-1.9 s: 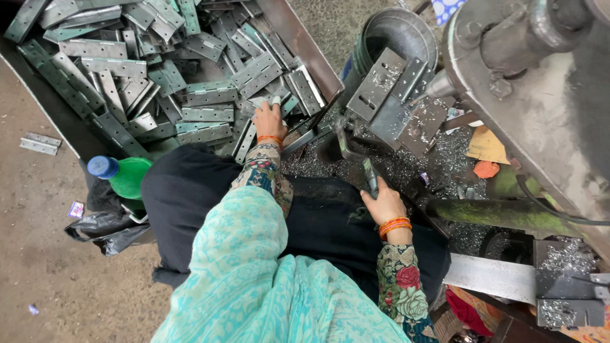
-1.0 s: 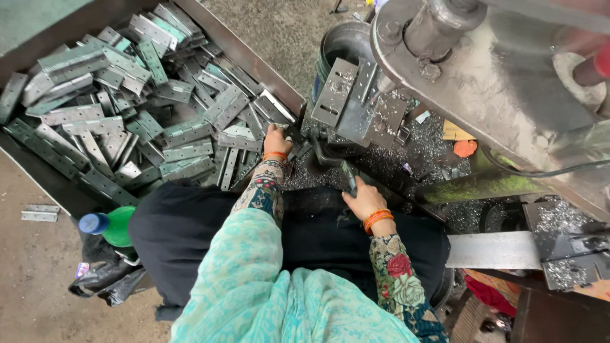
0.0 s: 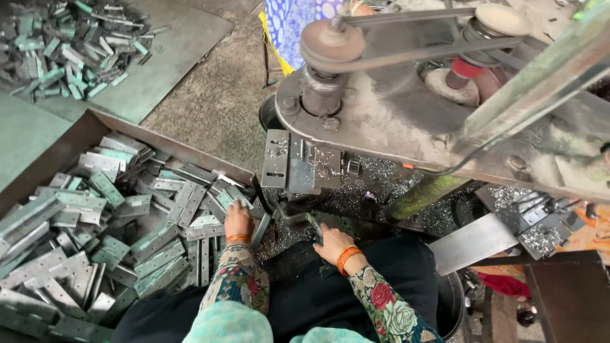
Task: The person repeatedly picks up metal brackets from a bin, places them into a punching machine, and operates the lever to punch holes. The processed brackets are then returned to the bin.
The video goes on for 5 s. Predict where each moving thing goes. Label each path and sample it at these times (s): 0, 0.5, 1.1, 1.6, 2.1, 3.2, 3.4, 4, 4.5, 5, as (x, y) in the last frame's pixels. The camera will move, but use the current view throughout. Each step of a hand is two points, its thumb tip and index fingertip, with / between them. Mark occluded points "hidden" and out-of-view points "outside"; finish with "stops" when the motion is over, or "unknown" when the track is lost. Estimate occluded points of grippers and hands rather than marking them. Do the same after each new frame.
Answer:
bent metal lever handle: (308, 218) (309, 213) (311, 217) (315, 238) (315, 236) (316, 237) (311, 221) (316, 234) (314, 225) (310, 221)
perforated steel hinge bracket: (252, 207) (271, 168) (307, 168) (303, 170) (301, 158) (300, 151) (302, 149) (303, 141) (300, 181) (302, 187)
left hand: (243, 214)/(244, 210) (256, 190)/(257, 180) (300, 195)/(303, 191) (301, 196)/(295, 187) (301, 184)/(296, 180) (301, 181)/(299, 171) (300, 178)/(298, 169) (299, 167)/(297, 161) (294, 211)/(292, 204) (281, 198)/(277, 191)
right hand: (315, 245)/(324, 222) (314, 243)/(322, 224) (317, 246)/(327, 224) (315, 260)/(325, 237) (316, 259)/(326, 241) (316, 258)/(326, 237) (317, 244)/(326, 227) (315, 253)/(325, 234) (314, 245)/(325, 229) (322, 212)/(327, 196)

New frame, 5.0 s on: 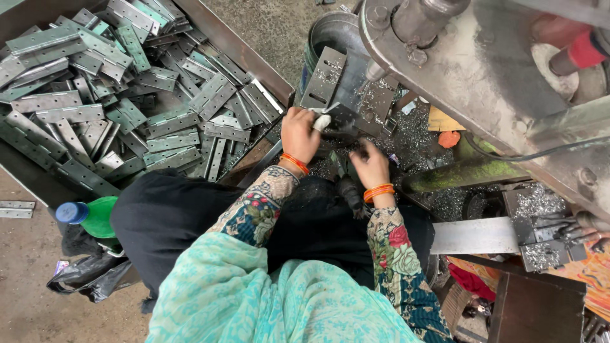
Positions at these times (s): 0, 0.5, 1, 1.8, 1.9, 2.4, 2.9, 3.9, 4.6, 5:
bent metal lever handle: (335, 162) (335, 162) (335, 162) (336, 171) (338, 175) (338, 169) (338, 161) (336, 171) (334, 180) (336, 164)
perforated steel hinge bracket: (341, 121) (345, 116) (344, 100) (348, 90) (347, 91) (347, 91) (350, 84) (353, 77) stops
left hand: (317, 125)/(316, 117) (316, 112)/(311, 90) (330, 128)/(331, 119) (337, 113)/(336, 106) (338, 113)/(336, 107) (337, 116)/(336, 109) (338, 111)/(337, 108) (337, 110)/(337, 107) stops
right hand: (351, 154)/(361, 140) (365, 134)/(367, 129) (338, 164)/(347, 146) (330, 189)/(344, 170) (328, 189)/(344, 171) (331, 190)/(345, 175) (333, 183)/(345, 168) (328, 190)/(344, 172) (325, 197)/(342, 179) (331, 184)/(345, 167)

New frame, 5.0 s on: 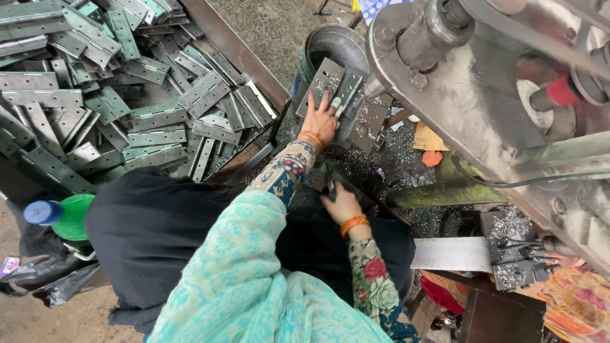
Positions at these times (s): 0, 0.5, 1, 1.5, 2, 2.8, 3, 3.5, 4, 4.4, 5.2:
bent metal lever handle: (328, 177) (325, 190) (325, 164) (322, 163) (325, 165) (339, 174) (340, 174) (339, 178) (338, 171) (343, 170) (336, 177)
perforated steel hinge bracket: (351, 91) (354, 80) (359, 78) stops
perforated steel hinge bracket: hidden hidden hidden (209, 128) (208, 126) (329, 113) (346, 124) (346, 121) (348, 114) (348, 121) (350, 115)
left hand: (333, 127)/(334, 117) (340, 115)/(339, 108) (241, 128)/(231, 122) (240, 122)/(225, 117) (231, 117)/(209, 114) (313, 125)/(299, 106) (333, 128)/(313, 114) (339, 143)/(330, 118) (334, 148)/(338, 125) (329, 144)/(338, 132) (334, 133)/(336, 126)
right hand: (321, 197)/(336, 181) (315, 209)/(329, 195) (329, 189)/(338, 178) (325, 192)/(337, 175) (325, 193)/(338, 177) (336, 194)/(347, 185) (336, 193)/(346, 182) (337, 195)/(343, 187) (332, 195)/(342, 180) (336, 191)/(348, 178) (330, 202)/(345, 183)

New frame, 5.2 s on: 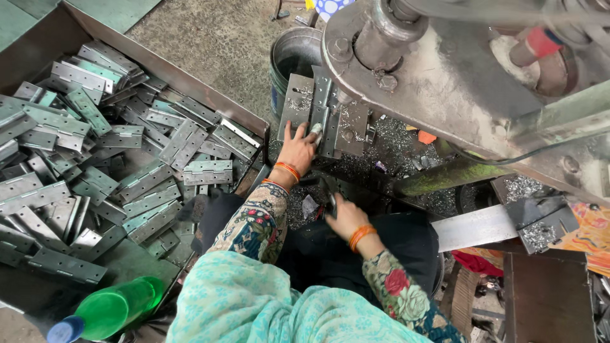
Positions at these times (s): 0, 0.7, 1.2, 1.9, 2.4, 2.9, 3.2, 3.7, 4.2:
bent metal lever handle: (328, 192) (329, 196) (326, 191) (326, 192) (324, 207) (327, 196) (323, 207) (324, 192) (321, 199)
perforated steel hinge bracket: (324, 129) (323, 117) (321, 110) (324, 108) (325, 106) (325, 98) (325, 95) (315, 133) (317, 146)
left hand: (312, 151)/(314, 143) (318, 140)/(316, 134) (319, 138)/(316, 132) (320, 138)/(317, 132) (322, 140)/(317, 136) (321, 127)/(318, 119) (323, 125)/(318, 115) (308, 165)/(305, 156) (313, 166)/(313, 157)
right hand: (328, 219)/(338, 195) (329, 216)/(337, 196) (327, 214)/(336, 196) (326, 215)/(337, 193) (322, 230)/(333, 211) (326, 217)/(337, 198) (322, 229)/(333, 209) (323, 210)/(333, 196) (322, 212)/(329, 199)

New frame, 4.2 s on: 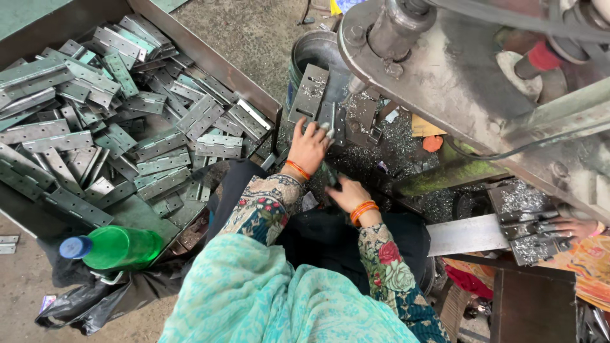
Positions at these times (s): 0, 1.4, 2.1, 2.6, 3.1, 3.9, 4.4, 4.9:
bent metal lever handle: (329, 172) (333, 166) (334, 172) (333, 179) (328, 184) (325, 185) (327, 191) (320, 165)
perforated steel hinge bracket: (333, 124) (338, 119) (335, 113) (334, 106) (338, 94) (337, 90) (345, 81) (346, 75)
left hand: (326, 142)/(327, 135) (308, 118)/(306, 100) (329, 138)/(326, 127) (327, 128)/(322, 122) (327, 122)/(325, 118) (332, 120)/(330, 112) (337, 106)/(334, 100) (255, 140)/(251, 128)
right hand: (328, 187)/(335, 178) (358, 133)/(360, 129) (331, 193)/(344, 175) (328, 200)/(341, 178) (321, 206)/(335, 187) (321, 204)/(335, 182) (320, 205)/(335, 187) (331, 188)/(342, 174)

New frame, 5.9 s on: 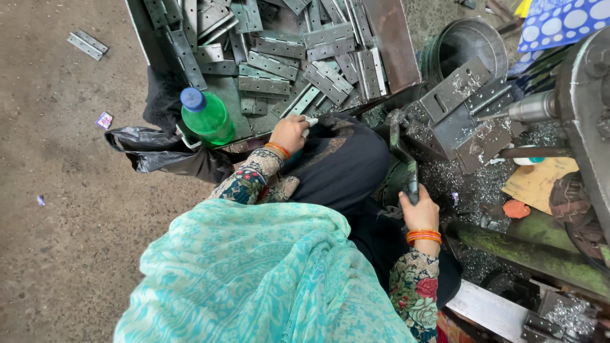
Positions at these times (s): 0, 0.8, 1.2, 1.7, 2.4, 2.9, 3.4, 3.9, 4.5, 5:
bent metal lever handle: (410, 164) (410, 166) (407, 168) (413, 178) (400, 188) (402, 185) (404, 183) (390, 189) (401, 183) (408, 179)
perforated steel hinge bracket: (301, 102) (311, 95) (310, 84) (458, 121) (462, 117) (462, 120) (466, 115) (467, 111) (478, 107) (480, 109)
left hand: (305, 132)/(307, 126) (300, 101)/(300, 88) (304, 77)/(299, 64) (427, 163)/(444, 144) (423, 144)/(443, 144) (433, 138)/(434, 129) (441, 132)/(446, 119) (443, 132)/(442, 121) (450, 126)/(448, 122) (445, 131)/(443, 124)
right hand: (401, 192)/(418, 182) (399, 194)/(417, 184) (394, 194)/(413, 184) (394, 196)/(413, 185) (382, 203)/(406, 193) (385, 198)/(404, 189) (387, 199)/(405, 191) (374, 198)/(397, 191) (384, 199)/(405, 189) (393, 194)/(411, 187)

